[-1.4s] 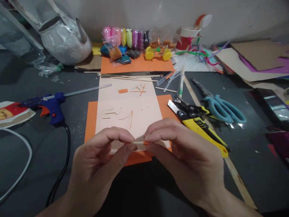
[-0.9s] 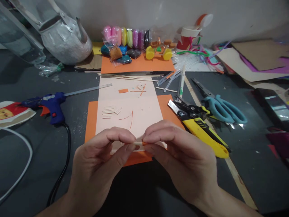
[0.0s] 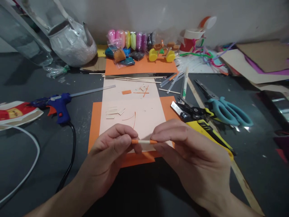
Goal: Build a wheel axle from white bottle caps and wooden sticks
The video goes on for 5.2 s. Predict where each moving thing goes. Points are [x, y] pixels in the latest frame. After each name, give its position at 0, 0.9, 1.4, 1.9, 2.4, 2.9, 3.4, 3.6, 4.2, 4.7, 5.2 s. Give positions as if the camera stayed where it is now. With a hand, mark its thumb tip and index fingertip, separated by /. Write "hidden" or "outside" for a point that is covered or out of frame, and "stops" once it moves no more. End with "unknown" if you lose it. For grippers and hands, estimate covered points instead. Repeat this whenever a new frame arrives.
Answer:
short wooden stick with orange ends: [144, 142] [141, 142] [144, 146] [144, 153] [144, 153] [143, 152] [144, 153] [143, 150] [147, 147] [145, 146] [144, 145]
left hand: [133, 132]/[136, 136] [137, 139]/[135, 139] [140, 143]/[136, 141] [142, 143]/[140, 145] [142, 143]/[140, 145] [142, 145]/[140, 147] [140, 144]/[139, 146] [138, 145]/[138, 146] [140, 148]/[142, 137] [134, 146]/[142, 147] [137, 147]/[138, 137]
right hand: [154, 140]/[154, 144] [155, 143]/[154, 146] [155, 148]/[153, 147] [149, 164]/[150, 161] [149, 160]/[150, 161] [150, 163]/[146, 161] [153, 161]/[152, 157] [151, 162]/[150, 148] [152, 146]/[153, 151] stops

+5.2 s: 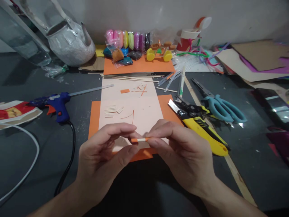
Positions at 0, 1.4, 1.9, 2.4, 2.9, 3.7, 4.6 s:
short wooden stick with orange ends: [141, 140] [135, 136] [140, 141] [141, 141] [139, 139] [144, 134] [138, 141]
left hand: [135, 142]/[136, 132] [131, 134]/[130, 135] [133, 140]/[136, 140] [134, 140]/[136, 141] [144, 144]/[142, 140] [138, 141]/[135, 142] [136, 141]/[136, 144]
right hand: [148, 139]/[149, 146] [151, 133]/[147, 127] [140, 141]/[144, 145] [150, 131]/[146, 143] [145, 136]/[145, 146] [153, 135]/[152, 140] [147, 142]/[146, 147]

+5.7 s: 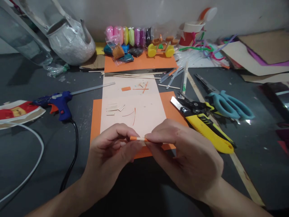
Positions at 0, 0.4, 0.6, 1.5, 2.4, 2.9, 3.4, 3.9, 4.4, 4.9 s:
short wooden stick with orange ends: [140, 139] [141, 139] [141, 139] [145, 141] [143, 143] [151, 133] [142, 135] [143, 138] [147, 146] [144, 144]
left hand: [141, 139]/[139, 141] [138, 138]/[140, 145] [136, 140]/[139, 146] [141, 140]/[137, 148] [139, 145]/[144, 148] [139, 138]/[140, 137] [134, 139]/[140, 130] [142, 142]/[141, 129] [148, 147]/[146, 132] [145, 144]/[144, 134]
right hand: [149, 139]/[146, 144] [148, 140]/[146, 145] [150, 141]/[149, 146] [155, 140]/[155, 146] [151, 142]/[150, 148] [158, 134]/[158, 143] [149, 138]/[147, 148] [142, 136]/[145, 147] [143, 137]/[148, 145] [146, 148]/[150, 154]

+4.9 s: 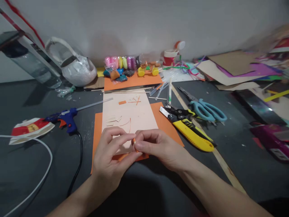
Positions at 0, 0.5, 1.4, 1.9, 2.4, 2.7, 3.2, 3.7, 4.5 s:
short wooden stick with orange ends: [134, 144] [132, 142] [99, 155] [115, 139] [139, 133] [135, 139] [118, 125] [114, 122] [112, 131]
left hand: [136, 145]/[134, 136] [135, 144]/[135, 136] [102, 165]/[100, 151] [116, 144]/[117, 134] [140, 137]/[141, 131] [134, 142]/[137, 135] [118, 128]/[120, 121] [112, 126]/[116, 122] [103, 123]/[106, 123]
right hand: [133, 144]/[139, 152] [135, 143]/[136, 149] [147, 140]/[143, 132] [210, 127]/[200, 126] [137, 135]/[139, 141] [143, 134]/[142, 141] [142, 141]/[141, 147] [140, 143]/[140, 149] [139, 143]/[139, 149]

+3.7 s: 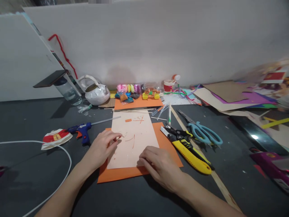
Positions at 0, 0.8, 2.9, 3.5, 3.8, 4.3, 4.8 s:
short wooden stick with orange ends: [121, 137] [118, 145] [118, 145] [118, 145] [118, 145] [118, 145] hidden
silver kettle with wrapped handle: [98, 95] [98, 95] [98, 95] [98, 95] [99, 94] [101, 89] [155, 134]
left hand: [119, 141]/[122, 137] [111, 137]/[113, 138] [139, 144]/[137, 154] [97, 88]/[94, 87] [96, 92]/[94, 89] [103, 97]/[102, 91] [143, 146]/[157, 143]
right hand: [141, 157]/[141, 164] [140, 157]/[140, 163] [146, 153]/[143, 158] [146, 152]/[144, 157] unknown

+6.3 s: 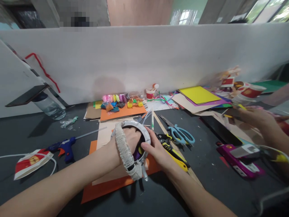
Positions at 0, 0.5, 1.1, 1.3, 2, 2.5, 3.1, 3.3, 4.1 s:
silver kettle with wrapped handle: [133, 146] [133, 147] [138, 140] [138, 138] [141, 137] [138, 141] [134, 142] [141, 132] [141, 135]
white bottle cap: hidden hidden hidden [118, 138] hidden hidden hidden [123, 160] [123, 160]
white bottle cap: hidden hidden hidden hidden hidden hidden [138, 141] [127, 141] [113, 166]
left hand: [139, 142]/[144, 136] [139, 142]/[143, 139] [138, 140]/[143, 143] [112, 145]/[118, 143] [132, 149]/[136, 148] [144, 143]/[142, 143] [135, 145]/[138, 148] [121, 147]/[128, 150] [133, 139]/[140, 136]
right hand: [140, 142]/[141, 127] [140, 143]/[141, 128] [144, 137]/[145, 124] [148, 134]/[148, 122] [147, 135]/[150, 120] [143, 140]/[149, 122] [142, 139]/[148, 123] [148, 131]/[151, 120] [147, 134]/[151, 120]

